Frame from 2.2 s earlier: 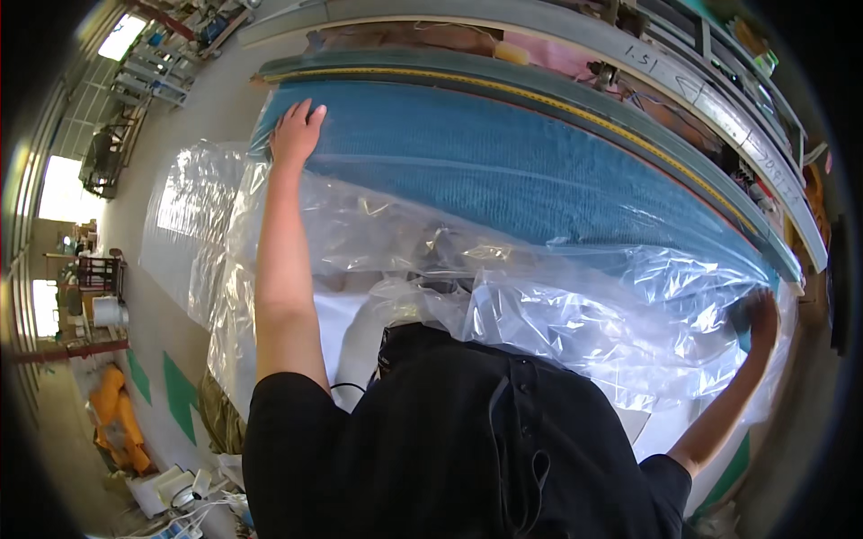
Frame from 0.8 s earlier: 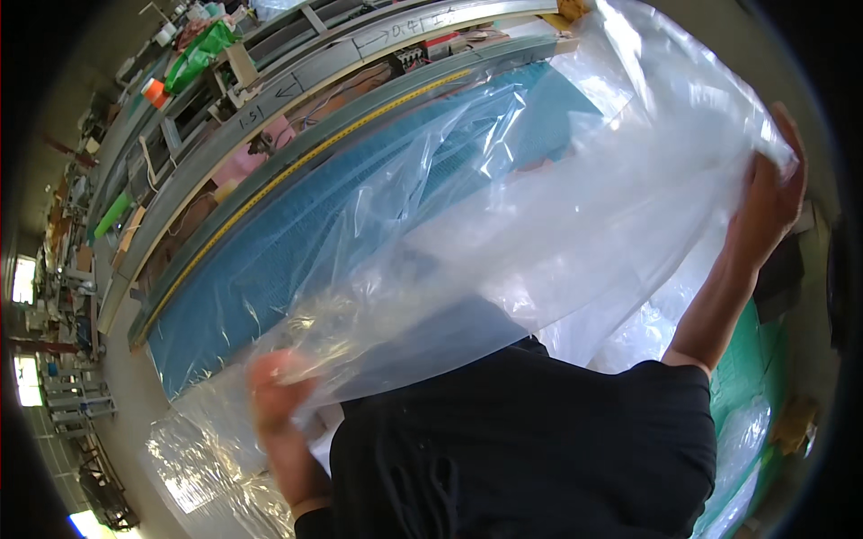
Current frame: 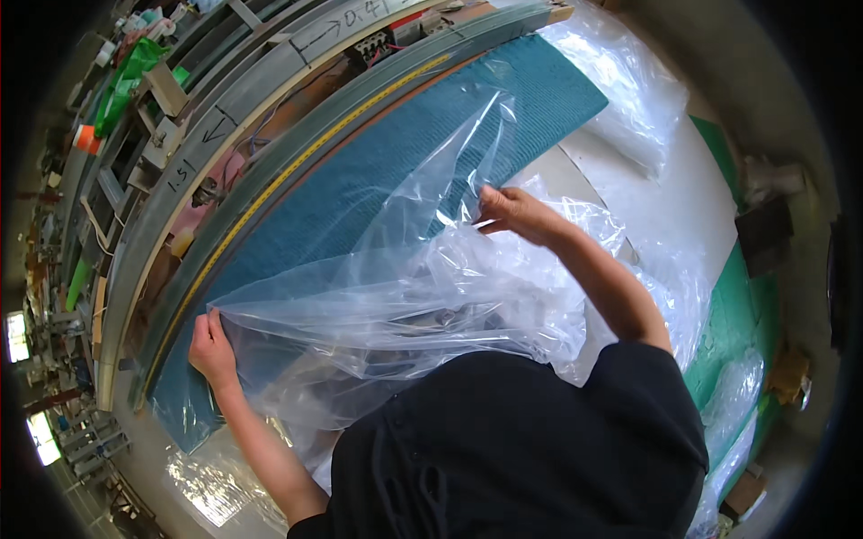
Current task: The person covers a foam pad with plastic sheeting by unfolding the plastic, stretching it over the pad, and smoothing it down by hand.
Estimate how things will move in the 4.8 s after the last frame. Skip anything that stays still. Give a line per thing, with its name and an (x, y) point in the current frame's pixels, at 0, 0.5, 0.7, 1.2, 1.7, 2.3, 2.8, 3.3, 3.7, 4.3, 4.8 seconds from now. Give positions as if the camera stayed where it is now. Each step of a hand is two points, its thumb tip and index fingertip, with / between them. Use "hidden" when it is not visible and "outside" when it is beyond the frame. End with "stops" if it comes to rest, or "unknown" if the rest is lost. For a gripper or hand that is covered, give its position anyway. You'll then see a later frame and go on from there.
large clear plastic sheet: (398, 303) (414, 317) (402, 328) (417, 304) (458, 239) (449, 234) (448, 250) (431, 260) (466, 212) (472, 243) (454, 241)
left hand: (214, 310)/(213, 325) (215, 315)/(213, 327) (211, 316)/(208, 324) (215, 326)/(215, 331) (249, 294)/(248, 311) (256, 281)/(254, 293) (242, 291)/(240, 297) (249, 288)/(246, 292) (351, 396)/(350, 395) (325, 361)/(320, 360) (347, 395)/(334, 366)
right hand: (488, 189)/(485, 208) (566, 173)/(562, 173) (454, 235)/(444, 209) (480, 182)/(480, 192) (534, 73)/(538, 78) (507, 83)/(509, 76) (536, 92)/(527, 78) (529, 63)/(525, 60) (556, 62)/(556, 57) (556, 51)/(560, 43) (564, 44)/(565, 31)

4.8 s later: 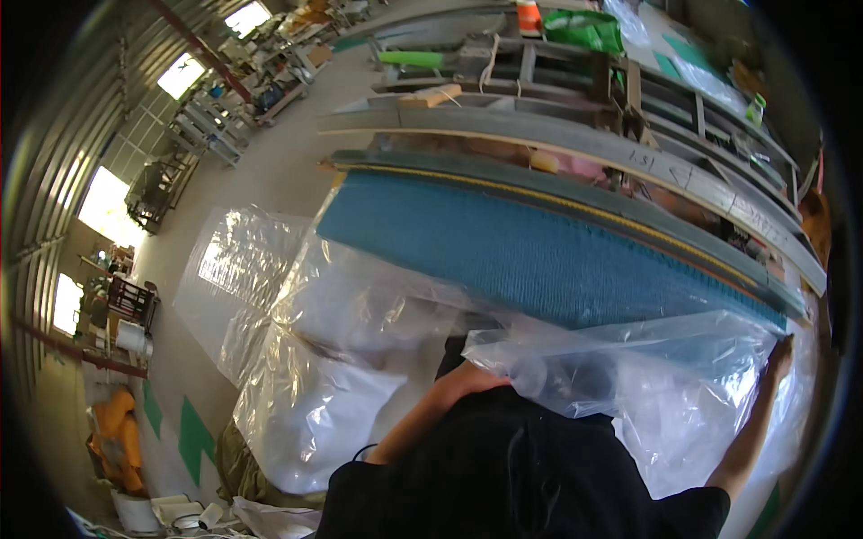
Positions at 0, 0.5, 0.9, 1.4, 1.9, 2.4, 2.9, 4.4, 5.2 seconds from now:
large clear plastic sheet: (641, 377) (577, 325) (557, 326) (544, 350) (514, 329) (521, 327) (525, 352) (580, 294) (538, 280)
left hand: (513, 367)/(524, 343) (331, 266)/(329, 253) (255, 259)/(261, 250) (334, 202)/(306, 192) (388, 215)/(380, 203) (402, 205)/(393, 203) (404, 210)/(403, 199) (351, 166)/(346, 164) (346, 158)/(344, 170)
right hand: (789, 346)/(797, 338) (792, 341)/(796, 338) (790, 339)/(796, 337) (792, 359)/(799, 350) (801, 375)/(804, 372) (806, 394)/(810, 388) unknown

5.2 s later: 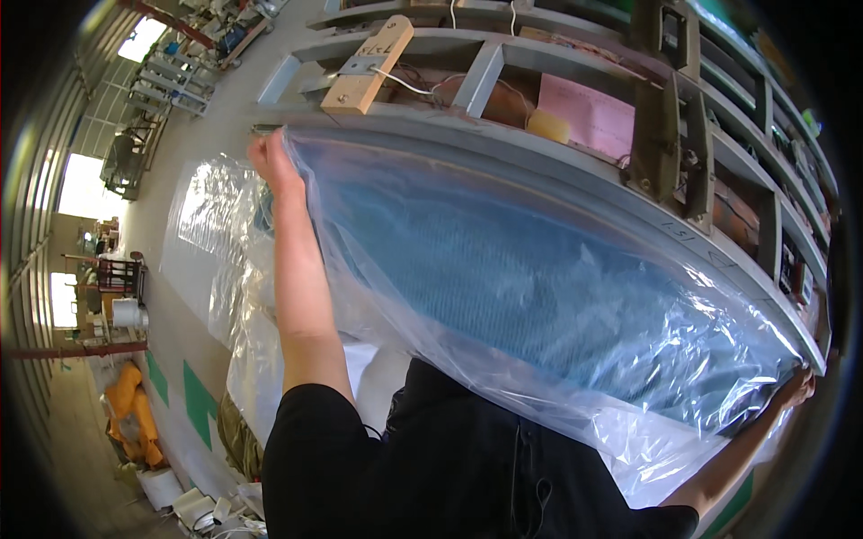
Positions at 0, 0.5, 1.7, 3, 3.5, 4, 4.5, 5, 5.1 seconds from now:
large clear plastic sheet: (526, 296) (573, 331) (497, 313) (673, 355) (659, 362) (664, 351) (653, 402) (572, 326) (581, 332)
left hand: (279, 127)/(279, 142) (317, 123)/(319, 131) (323, 203)/(305, 194) (339, 218)/(331, 212) (527, 347)/(534, 334) (475, 329)/(481, 320) (492, 377)/(504, 371) (406, 345)/(412, 312) (443, 352)/(446, 325)
right hand: (812, 370)/(810, 372) (792, 433)/(794, 420) (646, 316)/(651, 317) (782, 371)/(784, 361) (778, 363)/(782, 356) (783, 367)/(787, 359) (786, 355)/(786, 355) (792, 352)/(791, 351) (794, 356)/(793, 354)

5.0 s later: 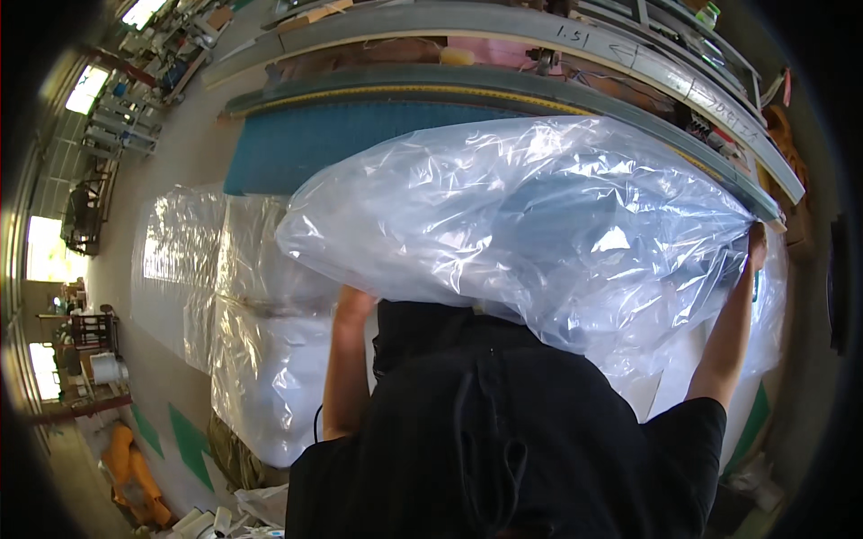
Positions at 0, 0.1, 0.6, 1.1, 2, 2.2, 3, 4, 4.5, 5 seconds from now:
large clear plastic sheet: (526, 229) (537, 236) (439, 194) (467, 254) (456, 246) (495, 271) (477, 268) (491, 276) (466, 232) (475, 231)
left hand: (374, 264)/(375, 238) (411, 275)/(409, 251) (107, 266)/(110, 257) (293, 208)/(292, 202) (239, 187)/(229, 197) (266, 174)/(239, 157) (271, 190)/(267, 193) (316, 218)/(317, 209) (263, 146)/(255, 147) (289, 143)/(280, 150)
right hand: (754, 221)/(753, 224) (757, 223)/(756, 225) (756, 225)/(756, 226) (748, 215)/(747, 214) (775, 277)/(775, 277) (777, 281)/(778, 280) (771, 268)/(771, 267) (772, 265)/(773, 264) (768, 264)/(767, 261) (772, 284)/(772, 281)

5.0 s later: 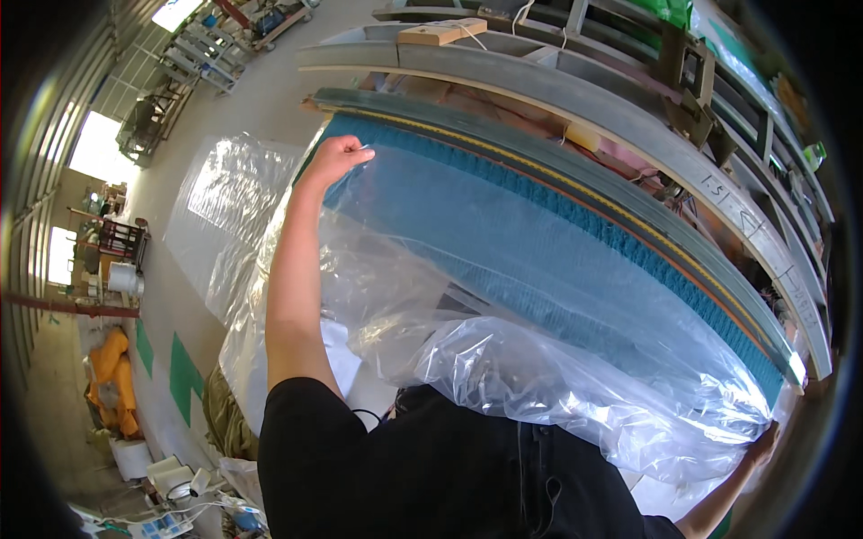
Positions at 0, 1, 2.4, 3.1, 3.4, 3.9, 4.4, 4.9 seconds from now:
large clear plastic sheet: (533, 310) (634, 377) (587, 305) (554, 284) (548, 288) (549, 300) (549, 360) (563, 379)
left hand: (370, 155)/(358, 159) (309, 126)/(314, 121) (311, 87)/(311, 84) (346, 96)/(344, 102) (342, 99)/(332, 109) (343, 111)/(341, 120) (323, 148)/(330, 145) (413, 286)/(409, 265)

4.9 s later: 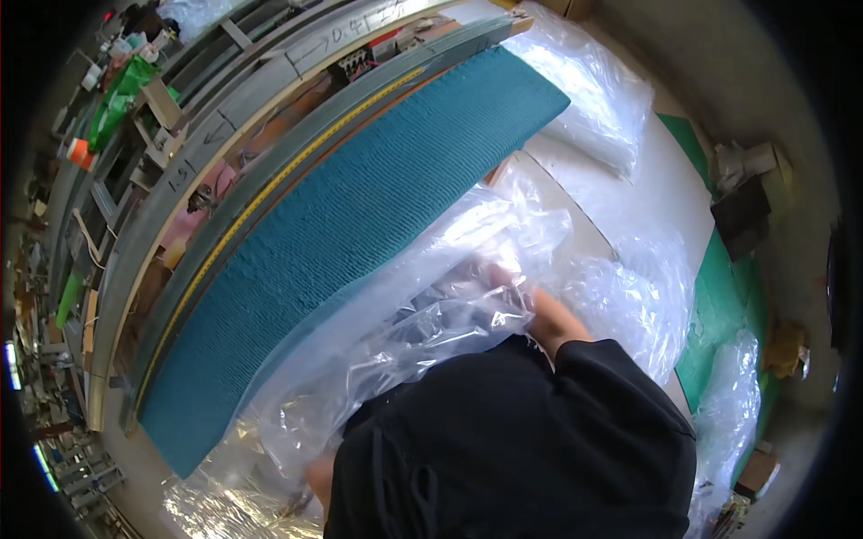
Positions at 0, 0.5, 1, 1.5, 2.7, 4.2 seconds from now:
large clear plastic sheet: (411, 317) (403, 290) (523, 214) (741, 247) hidden hidden
large clear plastic sheet: hidden hidden hidden hidden (261, 501) (243, 515)
left hand: (279, 428)/(267, 422) (364, 360)/(350, 342) (382, 361)/(375, 344) (327, 368)/(314, 357) (231, 443)/(229, 442) (206, 524)/(203, 524)
right hand: (510, 248)/(497, 253) (455, 247)/(444, 248) (571, 221)/(564, 212) (596, 196)/(595, 188) (276, 372)/(234, 344) (175, 468)/(173, 455)

